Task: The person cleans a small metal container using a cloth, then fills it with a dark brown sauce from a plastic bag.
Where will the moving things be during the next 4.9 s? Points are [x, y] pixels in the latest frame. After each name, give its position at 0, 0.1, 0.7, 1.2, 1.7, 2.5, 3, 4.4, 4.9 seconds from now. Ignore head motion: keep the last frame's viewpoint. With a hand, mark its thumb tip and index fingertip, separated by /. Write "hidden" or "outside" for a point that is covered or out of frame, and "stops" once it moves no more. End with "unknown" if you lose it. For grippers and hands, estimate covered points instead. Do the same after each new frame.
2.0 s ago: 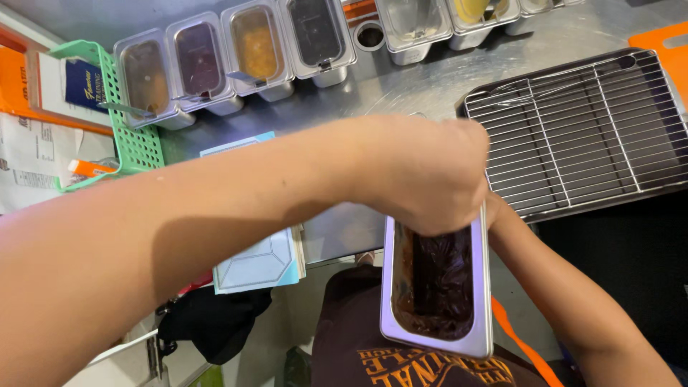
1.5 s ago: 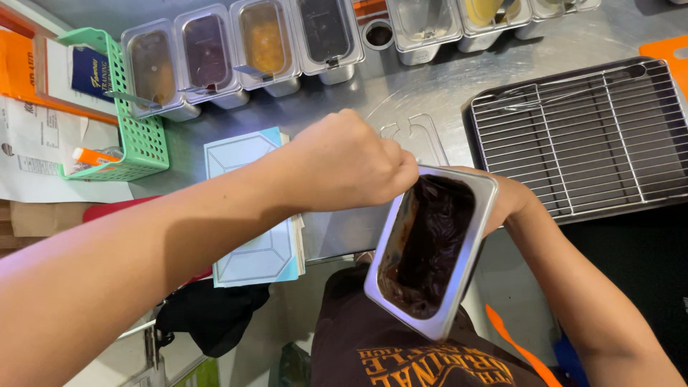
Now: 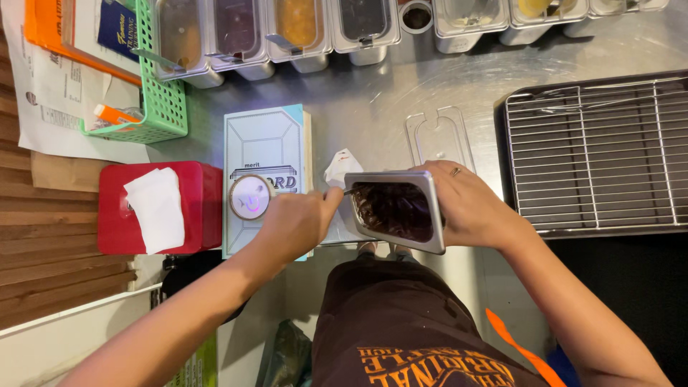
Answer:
small metal pan of chocolate sauce: [396, 210] [392, 212] [392, 221] [393, 216] [380, 207] stops
metal spatula: [353, 192] [350, 195] [358, 235] [382, 251] [378, 215] [380, 209] [369, 189] [365, 190] [362, 185]
left hand: [322, 209]/[327, 197] [322, 213]/[325, 201] [345, 246]/[340, 249] [368, 255]/[364, 260] [353, 231]/[352, 228] [357, 234]/[356, 232] [337, 202]/[334, 210] [341, 215]/[340, 216] [332, 201]/[331, 209]
right hand: [417, 229]/[408, 177] [413, 231]/[401, 181] [410, 236]/[408, 202] [390, 243]/[405, 201] [384, 232]/[393, 199] [373, 239]/[401, 204] stops

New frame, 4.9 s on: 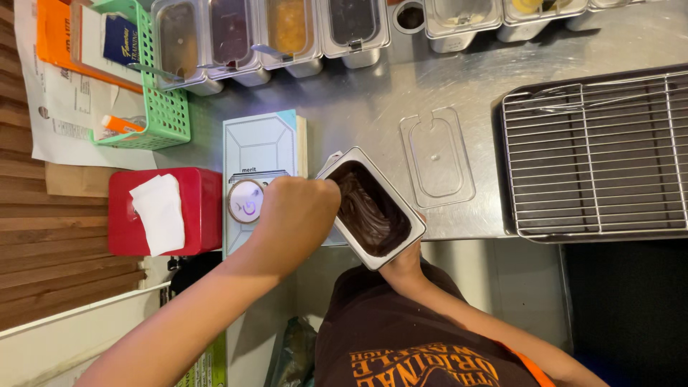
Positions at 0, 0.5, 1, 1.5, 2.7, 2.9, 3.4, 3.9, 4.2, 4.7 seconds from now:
small metal pan of chocolate sauce: [368, 209] [365, 209] [364, 210] [354, 207] [351, 206] [351, 206] [352, 204] [353, 205] [355, 203] [358, 208]
metal spatula: [345, 191] [362, 224] [370, 233] [366, 249] [330, 238] [347, 232] [354, 210] [352, 211] [346, 190] [357, 210]
left hand: [315, 208]/[315, 215] [327, 249]/[331, 246] [355, 264]/[353, 249] [369, 285]/[366, 268] [328, 269]/[328, 266] [329, 262]/[330, 259] [330, 241]/[332, 238] [325, 230]/[330, 228] [325, 198]/[325, 195] [336, 207]/[337, 202]
right hand: [364, 244]/[395, 209] [363, 242]/[396, 208] [361, 253]/[402, 207] [360, 255]/[377, 209] [348, 255]/[366, 205] [347, 255]/[365, 206] [350, 253]/[372, 199] [351, 255]/[377, 198] [352, 254]/[379, 197] [364, 255]/[384, 196]

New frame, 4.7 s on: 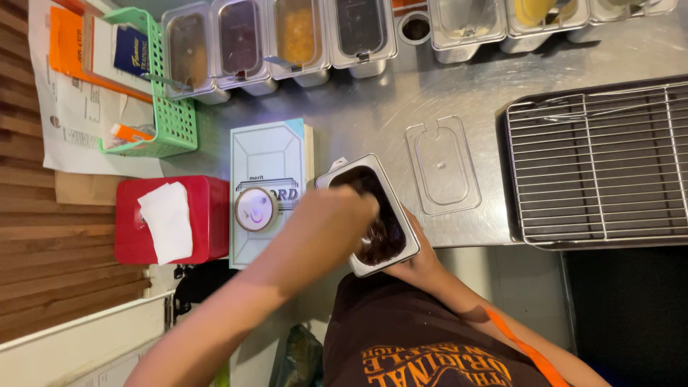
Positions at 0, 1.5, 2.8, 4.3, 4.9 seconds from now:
small metal pan of chocolate sauce: [369, 215] [368, 213] [370, 214] [375, 183] [368, 183]
metal spatula: [371, 218] [375, 227] [356, 198] [356, 185] [361, 178]
left hand: [351, 215]/[351, 210] [350, 234]/[354, 232] [337, 198]/[335, 198] [329, 178]/[323, 178] [354, 226]/[353, 221]
right hand: [374, 262]/[395, 204] [377, 261]/[392, 207] [374, 261]/[393, 206] [384, 238]/[406, 195] [383, 239]/[395, 214]

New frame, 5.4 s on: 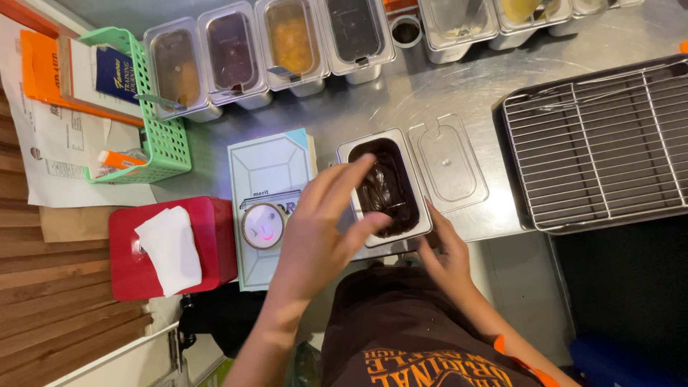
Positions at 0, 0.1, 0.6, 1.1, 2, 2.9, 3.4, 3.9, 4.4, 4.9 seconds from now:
steel cabinet door: hidden hidden hidden [382, 261] [364, 313] [353, 304] [361, 321] [388, 301] [364, 306] [364, 306]
translucent plastic tub: hidden hidden hidden hidden hidden hidden [446, 289] [512, 341] outside outside
round blue lid: hidden hidden hidden hidden hidden hidden [444, 287] [604, 350] outside outside
left hand: [386, 233]/[372, 176] [358, 210]/[351, 175] [323, 237]/[318, 223] [439, 273]/[440, 245] [453, 350]/[434, 341] [417, 362]/[401, 355] [425, 371]/[396, 372] [444, 353]/[429, 338] outside outside
right hand: [417, 240]/[424, 207] [432, 237]/[438, 203] [452, 234]/[455, 208] [469, 275]/[455, 267] [459, 278]/[445, 274] [347, 192]/[348, 192] [460, 269]/[455, 255] [617, 300]/[575, 264] outside outside

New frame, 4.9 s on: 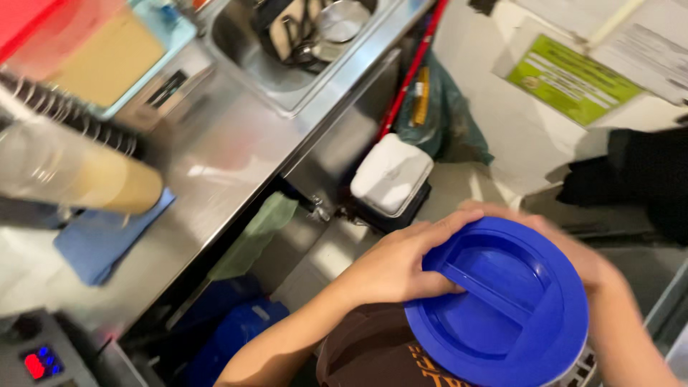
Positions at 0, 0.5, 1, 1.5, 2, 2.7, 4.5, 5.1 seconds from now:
translucent plastic tub: [516, 328] [414, 268] [300, 193] [219, 181] [208, 149] [203, 142] [169, 87] [169, 87]
round blue lid: [497, 301] [363, 250] [101, 177] [9, 218] [73, 273] [29, 248] stops
plastic bag of dark brown sauce: hidden hidden hidden [223, 178] [200, 132] [243, 144] outside [249, 130]
crumpled white tissue: hidden hidden hidden [213, 211] [195, 170] [249, 182] hidden [4, 15]
left hand: [458, 295]/[475, 211] [335, 263]/[318, 250] [147, 156]/[137, 138] outside [76, 259]/[54, 263] [234, 180]/[236, 174] outside outside/[25, 4]
right hand: [559, 250]/[528, 241] [399, 213]/[389, 212] [265, 142]/[262, 164] [197, 122]/[204, 144] [193, 81]/[184, 113] [196, 94]/[187, 103] outside [250, 132]/[247, 92]

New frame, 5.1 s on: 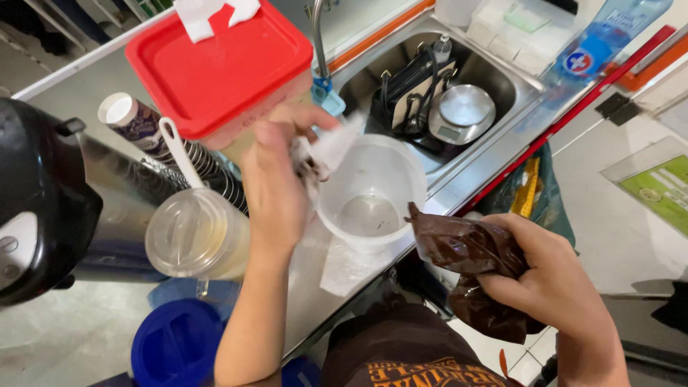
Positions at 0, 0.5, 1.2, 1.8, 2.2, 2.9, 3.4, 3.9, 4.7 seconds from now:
plastic bag of dark brown sauce: [482, 271] [474, 291] [500, 303] outside outside outside outside outside outside
crumpled white tissue: [325, 154] [285, 239] [302, 255] hidden hidden hidden hidden hidden hidden
left hand: [270, 130]/[331, 136] [283, 269]/[288, 238] [313, 277]/[292, 258] outside outside outside outside outside outside
right hand: [485, 275]/[481, 226] [481, 298]/[476, 254] [509, 314]/[514, 274] outside outside outside outside outside outside

